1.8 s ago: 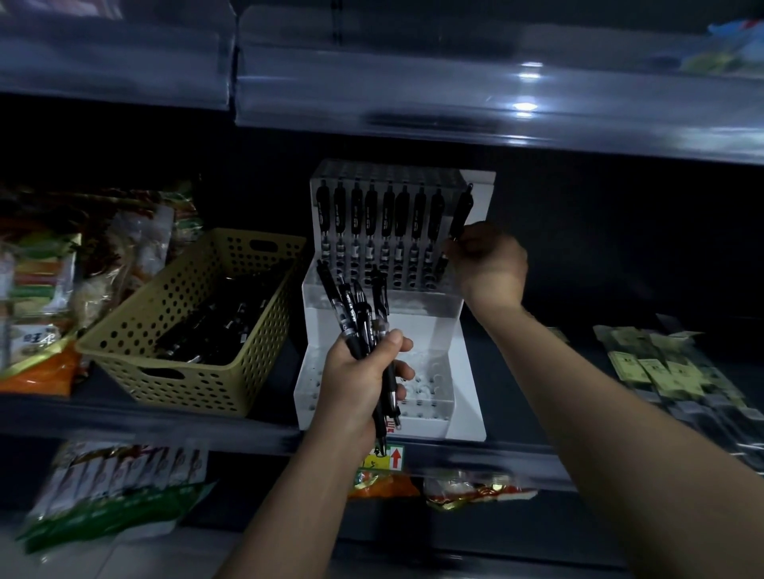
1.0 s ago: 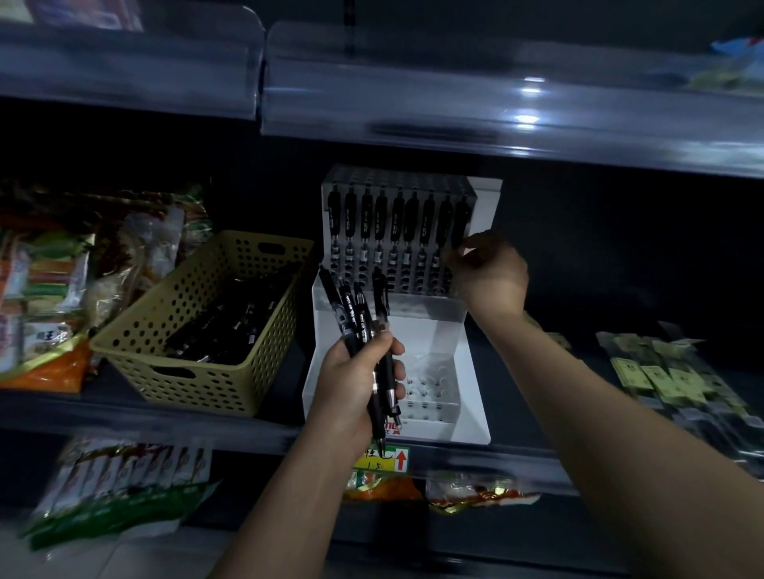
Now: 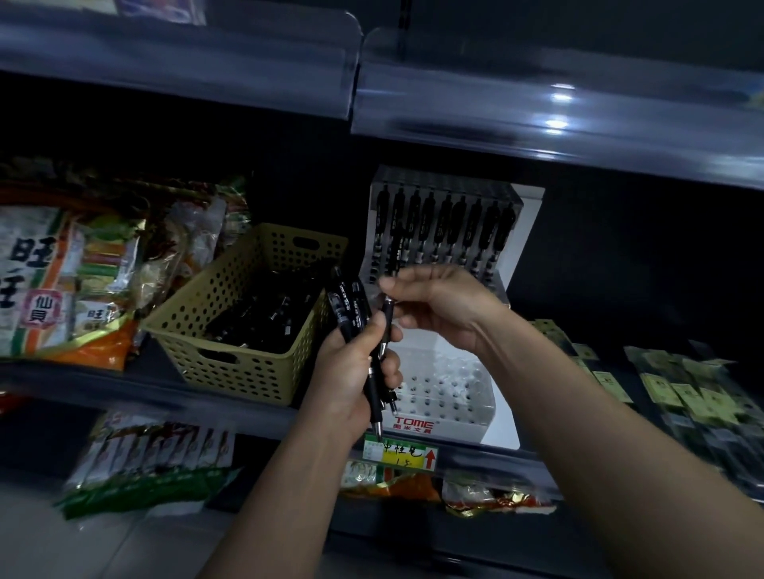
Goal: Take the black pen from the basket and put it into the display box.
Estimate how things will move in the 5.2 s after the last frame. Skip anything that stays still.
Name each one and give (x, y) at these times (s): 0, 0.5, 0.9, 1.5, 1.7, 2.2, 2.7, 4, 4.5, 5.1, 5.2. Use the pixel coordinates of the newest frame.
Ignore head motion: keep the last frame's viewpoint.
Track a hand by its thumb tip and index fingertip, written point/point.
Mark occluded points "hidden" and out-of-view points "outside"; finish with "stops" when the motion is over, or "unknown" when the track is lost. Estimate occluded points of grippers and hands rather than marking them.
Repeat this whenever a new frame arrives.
black pen: (392, 293) (415, 217) (388, 224) (380, 234) (378, 237) (377, 229) stops
black pen: hidden hidden hidden hidden hidden hidden (364, 304) (361, 283) (375, 279) (414, 222) (412, 222)
bunch of black pens: (363, 340) (349, 358) (338, 358) (332, 358) (331, 358) (335, 354) (339, 357) (312, 351) (329, 356) (349, 354) (348, 353)
left hand: (385, 312)/(394, 316) (370, 322)/(373, 330) (359, 323)/(362, 328) (352, 323)/(355, 327) (352, 322)/(354, 326) (363, 325)/(364, 317) (366, 321)/(370, 322) (338, 312)/(344, 322) (350, 316)/(358, 329) (354, 331)/(366, 326) (352, 327)/(366, 321)
right hand: (377, 287)/(384, 291) (396, 225)/(416, 224) (372, 230)/(385, 231) (371, 240)/(380, 243) (369, 245)/(379, 246) (342, 247)/(356, 271) (359, 265)/(358, 280) (368, 278)/(353, 264) (374, 274)/(381, 267) (409, 211)/(418, 206) (406, 212)/(412, 207)

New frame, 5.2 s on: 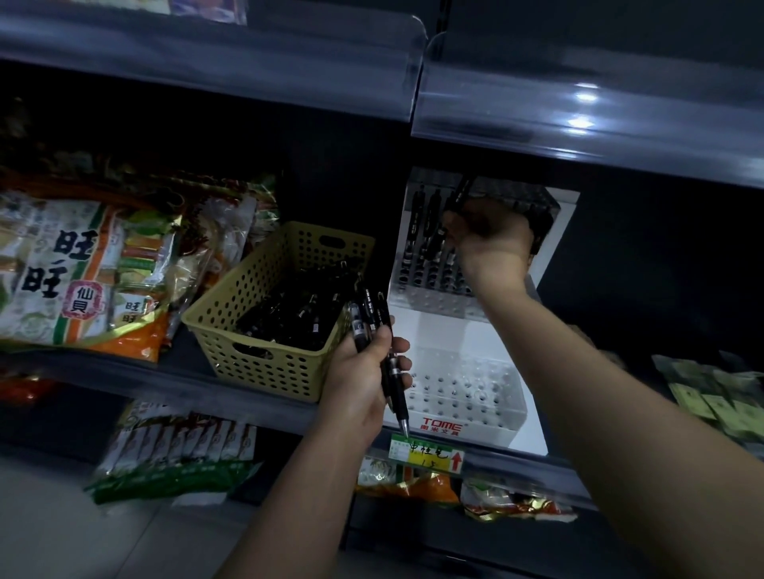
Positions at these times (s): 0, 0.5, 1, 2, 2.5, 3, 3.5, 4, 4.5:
black pen: (446, 223) (429, 236) stops
black pen: hidden hidden hidden (425, 290) (469, 224) (452, 234) (444, 238) (445, 231) (445, 231)
bunch of black pens: (381, 352) (376, 352) (378, 348) (382, 333) (380, 336) (377, 334) (376, 334) (393, 332) hidden
left hand: (385, 327)/(399, 321) (380, 321)/(392, 319) (389, 320)/(402, 325) (400, 320)/(417, 330) (397, 325)/(417, 333) (393, 325)/(413, 331) (393, 324)/(411, 329) (409, 331)/(426, 325) (408, 320)/(424, 319)
right hand: (441, 214)/(447, 209) (426, 240)/(432, 234) (423, 244)/(430, 244) (424, 262)/(434, 258) (476, 201)/(488, 195) (447, 220)/(460, 209) (440, 229)/(453, 223) (442, 228)/(456, 230) (409, 270)/(415, 268)

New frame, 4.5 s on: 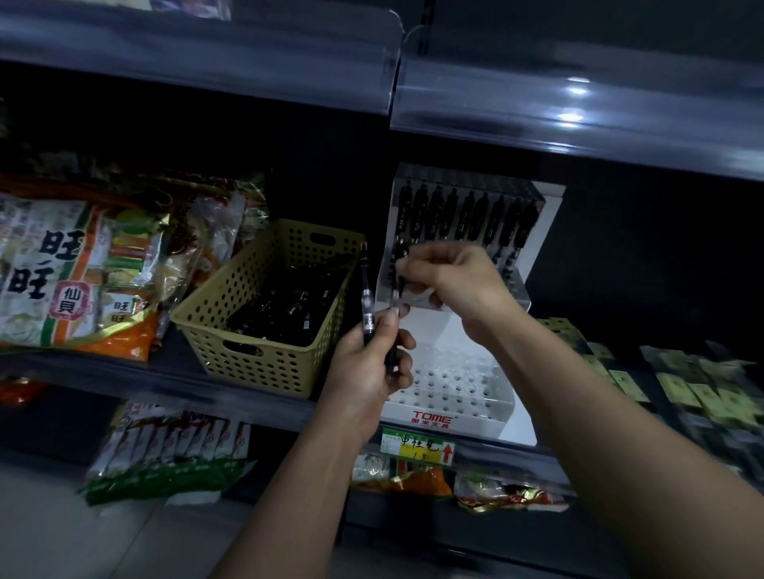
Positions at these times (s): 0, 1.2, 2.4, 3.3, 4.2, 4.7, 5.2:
black pen: (398, 293) (448, 233) stops
black pen: (368, 313) (382, 305) (378, 289) (473, 238) (469, 231) (463, 233) (461, 232)
left hand: (396, 314)/(412, 313) (372, 309)/(390, 337) (372, 310)/(395, 325) (338, 324)/(329, 307) (340, 326)/(330, 302) stops
right hand: (396, 265)/(402, 263) (447, 221)/(456, 220) (373, 275)/(384, 279) (467, 207)/(493, 211) (454, 219)/(481, 224) (447, 223)/(474, 228) (442, 223)/(469, 227)

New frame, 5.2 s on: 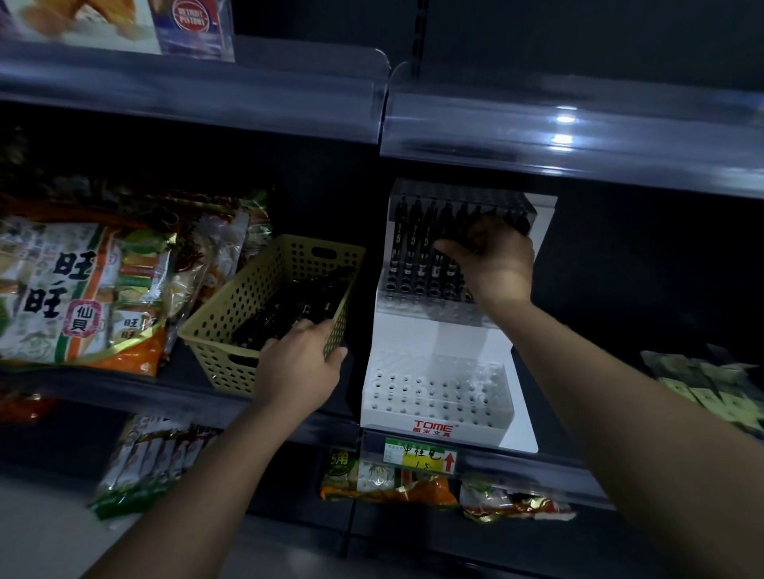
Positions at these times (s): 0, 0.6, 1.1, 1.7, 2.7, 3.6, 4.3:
bunch of black pens: hidden hidden hidden (291, 323) (269, 302) (261, 256) (328, 299)
left hand: (342, 338)/(331, 313) (322, 327)/(306, 354) (309, 359)/(270, 395) (305, 328)/(290, 312) (295, 287)/(288, 297) (268, 210)/(275, 212) (363, 291)/(372, 295)
right hand: (437, 236)/(463, 239) (433, 246)/(463, 254) (323, 315)/(331, 329) (311, 335)/(315, 316) (309, 329)/(315, 316) (347, 299)/(334, 286) (385, 254)/(355, 292)

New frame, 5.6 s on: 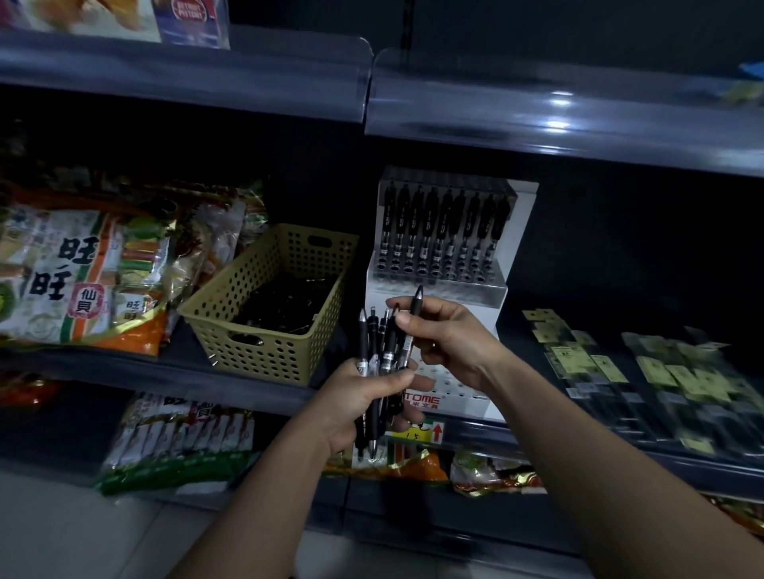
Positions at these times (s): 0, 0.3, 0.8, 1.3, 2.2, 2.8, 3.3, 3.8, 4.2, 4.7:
bunch of black pens: (377, 376) (363, 372) (331, 353) (319, 345) (370, 383) (352, 361) (345, 348) (380, 359) (388, 360) (388, 356)
pair of black pens: (407, 340) (405, 339) (390, 291) (354, 344) hidden hidden hidden hidden hidden hidden
black pen: hidden hidden hidden hidden hidden hidden hidden (410, 335) (420, 338) (422, 315)
black pen: hidden hidden hidden hidden (381, 334) (389, 296) (367, 321) (400, 328) (409, 330) (403, 316)
left hand: (416, 375)/(419, 371) (384, 336)/(407, 357) (346, 314)/(366, 315) (356, 319)/(358, 326) (403, 373)/(406, 367) (371, 329)/(375, 332) (367, 330)/(373, 326) (407, 347)/(412, 335) (415, 347)/(419, 336) (414, 331)/(420, 330)
right hand: (394, 323)/(387, 312) (405, 303)/(411, 299) (420, 274)/(422, 278) (370, 326)/(382, 339) (365, 287)/(376, 291) (398, 293)/(408, 291) (374, 340)/(381, 346) (389, 303)/(393, 321) (400, 309)/(401, 325) (421, 317)/(420, 314)

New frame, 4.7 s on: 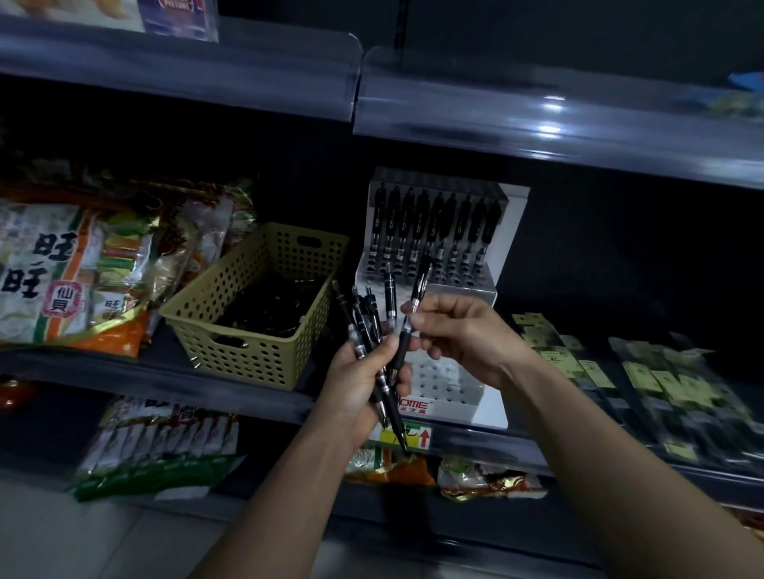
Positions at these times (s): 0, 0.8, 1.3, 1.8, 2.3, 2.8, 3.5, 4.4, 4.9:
black pen: (409, 320) (496, 236) (478, 224) (451, 234) (447, 237) stops
black pen: (392, 320) (395, 319) (394, 318) (390, 314) (389, 314) (395, 313) (409, 288) (480, 226) (469, 234)
left hand: (402, 336)/(409, 334) (403, 332)/(403, 331) (402, 330)/(402, 328) (398, 326)/(398, 326) (396, 326)/(398, 325) (402, 328)/(403, 324) (410, 321)/(425, 322) (412, 342)/(415, 327) (401, 328)/(401, 335)
right hand: (409, 321)/(409, 318) (469, 251)/(481, 248) (460, 238)/(466, 240) (443, 249)/(449, 243) (446, 253)/(447, 256) (442, 242)/(450, 249) (409, 301)/(403, 295) (466, 234)/(476, 233) (459, 244)/(466, 239)

